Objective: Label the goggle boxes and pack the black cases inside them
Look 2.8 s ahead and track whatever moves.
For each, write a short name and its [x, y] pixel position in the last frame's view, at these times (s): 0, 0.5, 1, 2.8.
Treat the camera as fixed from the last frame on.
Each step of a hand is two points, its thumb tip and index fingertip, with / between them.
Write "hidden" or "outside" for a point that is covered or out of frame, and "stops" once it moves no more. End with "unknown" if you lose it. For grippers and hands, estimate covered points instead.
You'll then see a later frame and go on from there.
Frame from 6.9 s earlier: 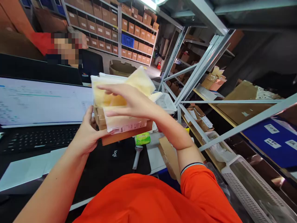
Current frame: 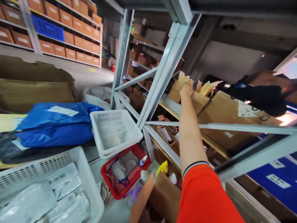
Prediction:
cardboard box of yellow label sheets: hidden [194, 80] outside hidden

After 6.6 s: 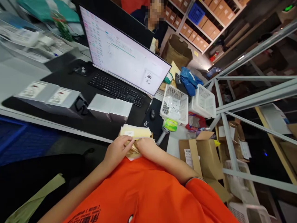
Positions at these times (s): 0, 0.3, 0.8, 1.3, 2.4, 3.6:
cardboard box of yellow label sheets: [135, 139] [140, 139] [144, 139] [145, 139] [150, 136] hidden
label strip with yellow backing: hidden [149, 134] [152, 130] [152, 133] [152, 123] [145, 122]
left hand: [133, 141]/[133, 142] [131, 136]/[130, 138] [137, 135]/[136, 129] [143, 138]/[139, 138] [140, 147]/[141, 139] unknown
right hand: [137, 145]/[137, 146] [153, 131]/[153, 133] [161, 125]/[163, 129] [158, 126]/[159, 129] [158, 120]/[158, 119] unknown

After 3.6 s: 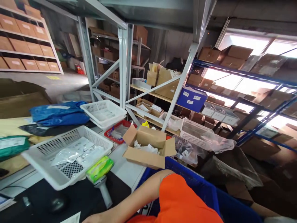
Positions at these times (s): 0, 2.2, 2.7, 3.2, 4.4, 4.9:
label strip with yellow backing: [72, 219] [72, 219] [72, 219] [72, 219] outside outside

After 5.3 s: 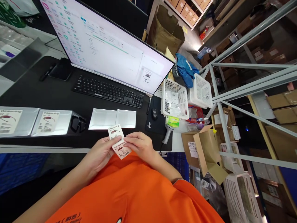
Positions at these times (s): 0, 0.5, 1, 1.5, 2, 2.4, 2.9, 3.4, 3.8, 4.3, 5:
label strip with yellow backing: [119, 142] [113, 139] [104, 134] [101, 139] [114, 150] [113, 150] [114, 149] [113, 149] [113, 148] [103, 139] [105, 128]
goggle product label sticker: [122, 150] [104, 148] [96, 145] [132, 119] [124, 119] [122, 118] [122, 118] [122, 119] [122, 119] [114, 114] [114, 114]
goggle product label sticker: [116, 133] [103, 131] [91, 123] [85, 131] hidden hidden hidden hidden hidden [82, 129] [91, 112]
left hand: [122, 137]/[123, 139] [109, 135]/[110, 138] [104, 127]/[103, 129] [99, 130]/[98, 131] [114, 137]/[120, 138] [111, 138]/[119, 138] [113, 137]/[119, 138] [112, 137]/[118, 136] [112, 135]/[118, 135] [98, 128]/[100, 130] [86, 127]/[90, 124]
right hand: [123, 144]/[122, 141] [113, 147]/[108, 146] [105, 151]/[101, 155] [141, 115]/[150, 116] [125, 112]/[134, 110] [125, 113]/[131, 109] [125, 113]/[131, 108] [126, 113]/[131, 108] [127, 115]/[130, 108] [112, 124]/[111, 122] [91, 126]/[93, 121]

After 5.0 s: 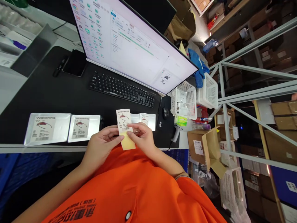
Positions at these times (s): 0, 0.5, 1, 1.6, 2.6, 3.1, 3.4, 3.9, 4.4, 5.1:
label strip with yellow backing: [125, 129] [119, 131] [117, 136] [118, 145] [116, 148] [107, 142] [97, 152] [112, 140] [117, 135] hidden
goggle product label sticker: [124, 119] [116, 123] [113, 127] [115, 131] [110, 132] [143, 126] [139, 121] [121, 126] [125, 124] [125, 123]
left hand: [125, 135]/[123, 129] [122, 136]/[122, 136] [117, 140]/[120, 141] [117, 145]/[121, 144] [115, 144]/[118, 142] [98, 141]/[96, 147] [104, 135]/[99, 147] [120, 124]/[115, 133] [124, 120]/[119, 130] [123, 117]/[118, 127]
right hand: [126, 132]/[124, 127] [122, 135]/[118, 137] [122, 137]/[118, 139] [118, 143]/[116, 142] [119, 139]/[118, 141] [149, 122]/[151, 126] [145, 129]/[143, 127] [122, 139]/[124, 134] [126, 120]/[133, 119] [127, 119]/[131, 121]

